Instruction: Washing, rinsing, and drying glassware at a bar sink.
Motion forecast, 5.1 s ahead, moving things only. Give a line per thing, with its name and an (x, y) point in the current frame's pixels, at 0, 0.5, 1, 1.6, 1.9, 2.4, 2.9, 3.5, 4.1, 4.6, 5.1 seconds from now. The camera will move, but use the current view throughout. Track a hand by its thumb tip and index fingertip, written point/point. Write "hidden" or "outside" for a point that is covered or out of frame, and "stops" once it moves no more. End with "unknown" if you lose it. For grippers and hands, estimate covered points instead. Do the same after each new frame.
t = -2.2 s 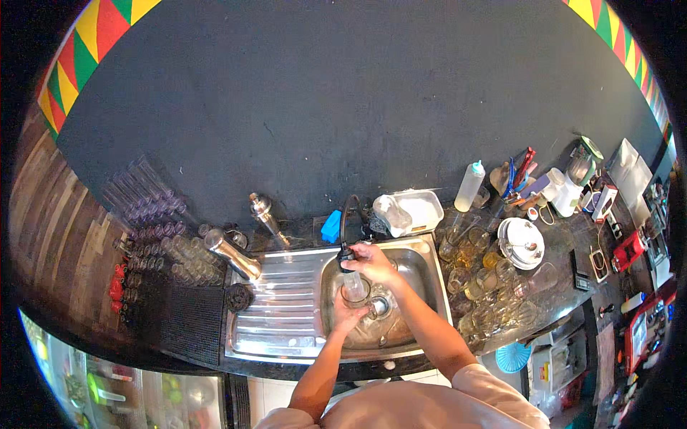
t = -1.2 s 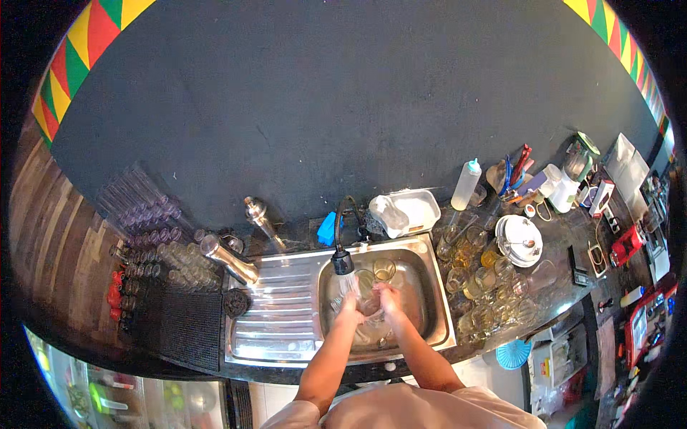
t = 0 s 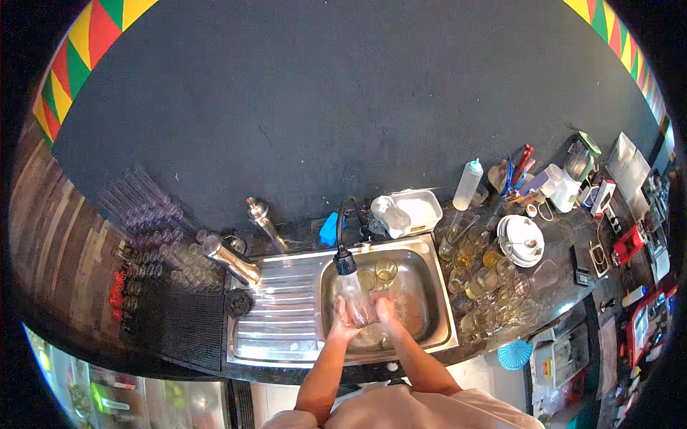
clear glass mug: (360, 309) (347, 303) (371, 293) (353, 314) (350, 299) (363, 302) (357, 287) (360, 315) (356, 321) (353, 303) (348, 317)
left hand: (336, 295)/(363, 293) (333, 296)/(359, 285) (382, 309)/(363, 284) (358, 311)/(355, 297) (364, 311)/(351, 287) (351, 297)/(360, 293) (373, 299)/(351, 276) (356, 304)/(361, 301) (338, 306)/(358, 299) (331, 298)/(360, 290) (331, 309)/(353, 307)
right hand: (379, 292)/(375, 297) (371, 296)/(366, 296) (381, 284)/(362, 289) (366, 252)/(362, 248) (342, 264)/(340, 255) (348, 262)/(346, 258) (350, 261)/(348, 256) (382, 245)/(378, 251) (347, 278)/(343, 285) (362, 252)/(367, 245) (361, 248)/(367, 244)

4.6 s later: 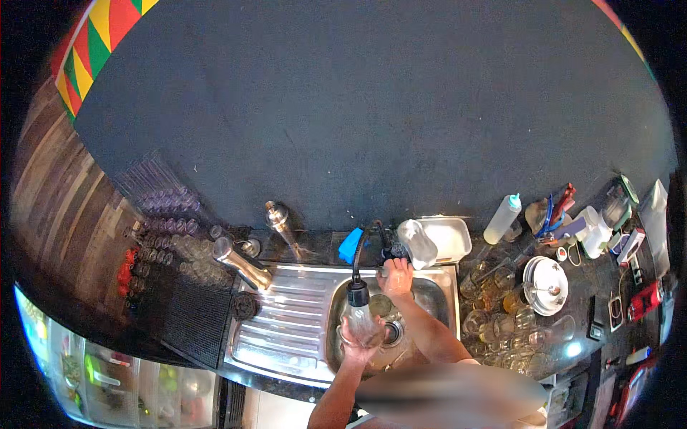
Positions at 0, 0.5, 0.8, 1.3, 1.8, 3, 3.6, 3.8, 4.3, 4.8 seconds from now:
clear glass mug: (363, 328) (354, 339) (345, 343) (361, 355) (363, 365) (162, 314) (143, 309) (140, 309) (142, 300) (145, 303)
left hand: (341, 319)/(373, 315) (340, 329)/(363, 329) (338, 328)/(357, 336) (368, 336)/(372, 339) (366, 337)/(379, 343) (181, 324)/(169, 312) (157, 313)/(146, 310) (152, 310)/(145, 309) (156, 307)/(144, 304) (157, 307)/(145, 304)
right hand: (382, 274)/(388, 267) (382, 269)/(389, 266) (390, 262)/(398, 263) (401, 305)/(403, 301) (369, 378)/(366, 351) (176, 326)/(175, 304) (154, 315)/(156, 303) (150, 312)/(152, 304) (149, 306)/(153, 302) (165, 316)/(168, 316)

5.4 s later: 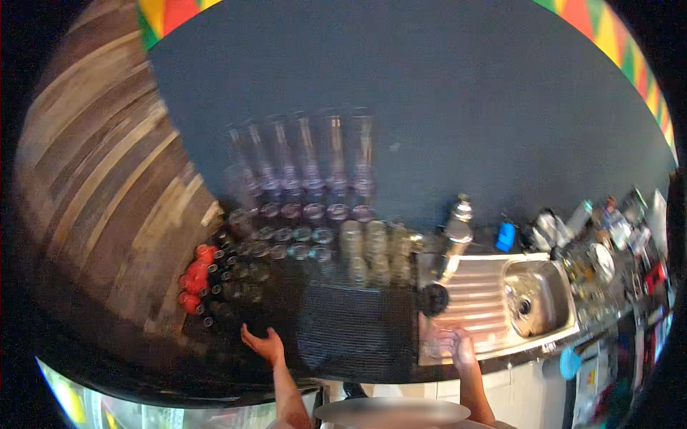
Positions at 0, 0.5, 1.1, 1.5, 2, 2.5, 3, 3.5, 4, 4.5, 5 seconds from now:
clear glass mug: (519, 276) (519, 276) (519, 276) (519, 276) (519, 276) (533, 293) (523, 299) (521, 304) (517, 298) (518, 296) (526, 294)
left hand: (267, 334)/(244, 329) (357, 405)/(356, 405) (427, 389)/(425, 393) (435, 384)/(434, 387) (461, 399)/(457, 400) (512, 361)/(503, 357) (535, 312)/(524, 296) (533, 316)/(524, 298) (527, 310)/(516, 290) (531, 300)/(517, 286) (540, 297)/(527, 281)
right hand: (456, 333)/(447, 332) (479, 415)/(472, 416) outside/(473, 428) (532, 370)/(524, 375) (521, 294)/(518, 293) (543, 300)/(544, 300) (542, 281)/(534, 275) (518, 249)/(517, 250) (538, 269)/(531, 262) (541, 266)/(538, 260) (542, 267)/(541, 263)

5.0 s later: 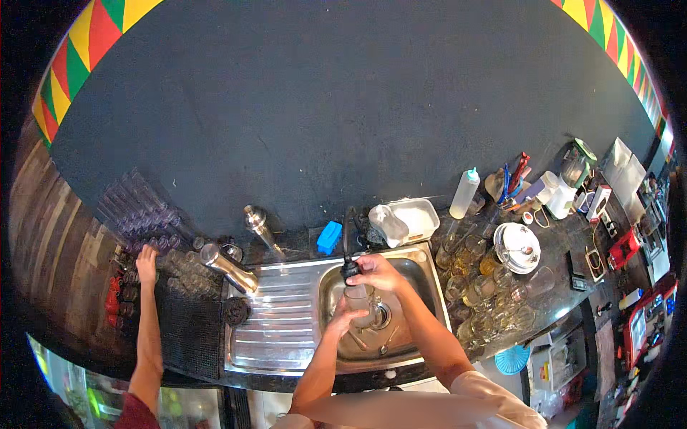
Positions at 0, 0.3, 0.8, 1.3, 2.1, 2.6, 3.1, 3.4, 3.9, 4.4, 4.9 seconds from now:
left hand: (367, 314)/(358, 291) (364, 313)/(361, 297) (360, 308)/(361, 301) (354, 303)/(360, 301) (342, 293)/(364, 289) (340, 298)/(366, 294) (350, 304)/(367, 303) (348, 295)/(363, 294) (369, 321)/(356, 295) (365, 312)/(356, 294) (359, 318)/(353, 298)

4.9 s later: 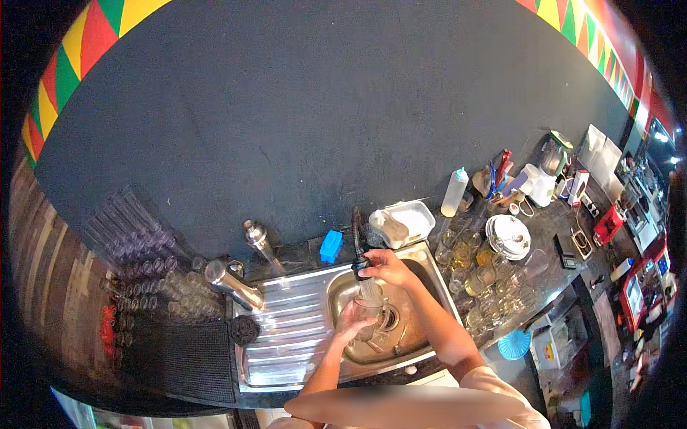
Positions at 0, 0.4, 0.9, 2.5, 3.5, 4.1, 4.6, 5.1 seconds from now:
clear glass mug: (367, 315) (366, 323) (365, 326) (379, 329) (382, 339) (375, 340) (385, 329) (412, 324)
gray-white scrubbing cloth: (388, 226) (388, 226) (388, 226) (400, 227) (389, 313) (385, 323) (411, 307) (433, 305)
left hand: (375, 320)/(367, 301) (364, 315)/(366, 310) (354, 316)/(367, 315) (367, 324)/(379, 322) (375, 323)/(387, 324) (366, 325)/(381, 325) (373, 315)/(382, 309) (405, 310)/(409, 306)
right hand: (362, 274)/(362, 263) (378, 264)/(375, 265) (368, 277)/(370, 267) (387, 226)/(390, 226) (388, 322)/(393, 314) (385, 336)/(389, 321) (405, 319)/(407, 303) (431, 312)/(426, 298)

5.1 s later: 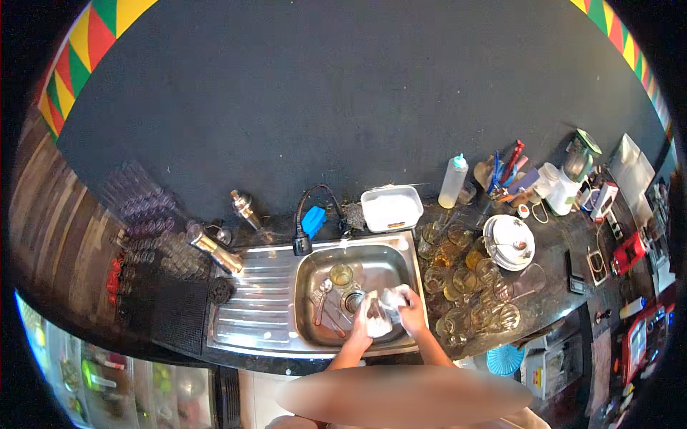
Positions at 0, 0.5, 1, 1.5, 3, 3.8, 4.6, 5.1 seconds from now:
clear glass mug: (375, 315) (359, 286) (334, 297) (326, 294) (336, 300) (336, 296) (334, 295) (332, 288)
gray-white scrubbing cloth: (395, 300) (380, 274) (351, 282) (350, 282) (349, 279) (360, 287) (357, 282) (337, 300)
left hand: (368, 300)/(376, 296) (351, 267)/(361, 264) (320, 280)/(336, 275) (318, 285)/(331, 278) (322, 281)/(342, 280) (314, 277)/(346, 277) (322, 275)/(344, 271) (325, 276)/(343, 272)
right hand: (398, 307)/(395, 292) (391, 285)/(385, 270) (358, 278)/(356, 270) (359, 276)/(350, 271) (346, 294)/(348, 280) (343, 293)/(352, 280) (344, 294)/(354, 272) (339, 298)/(347, 285)

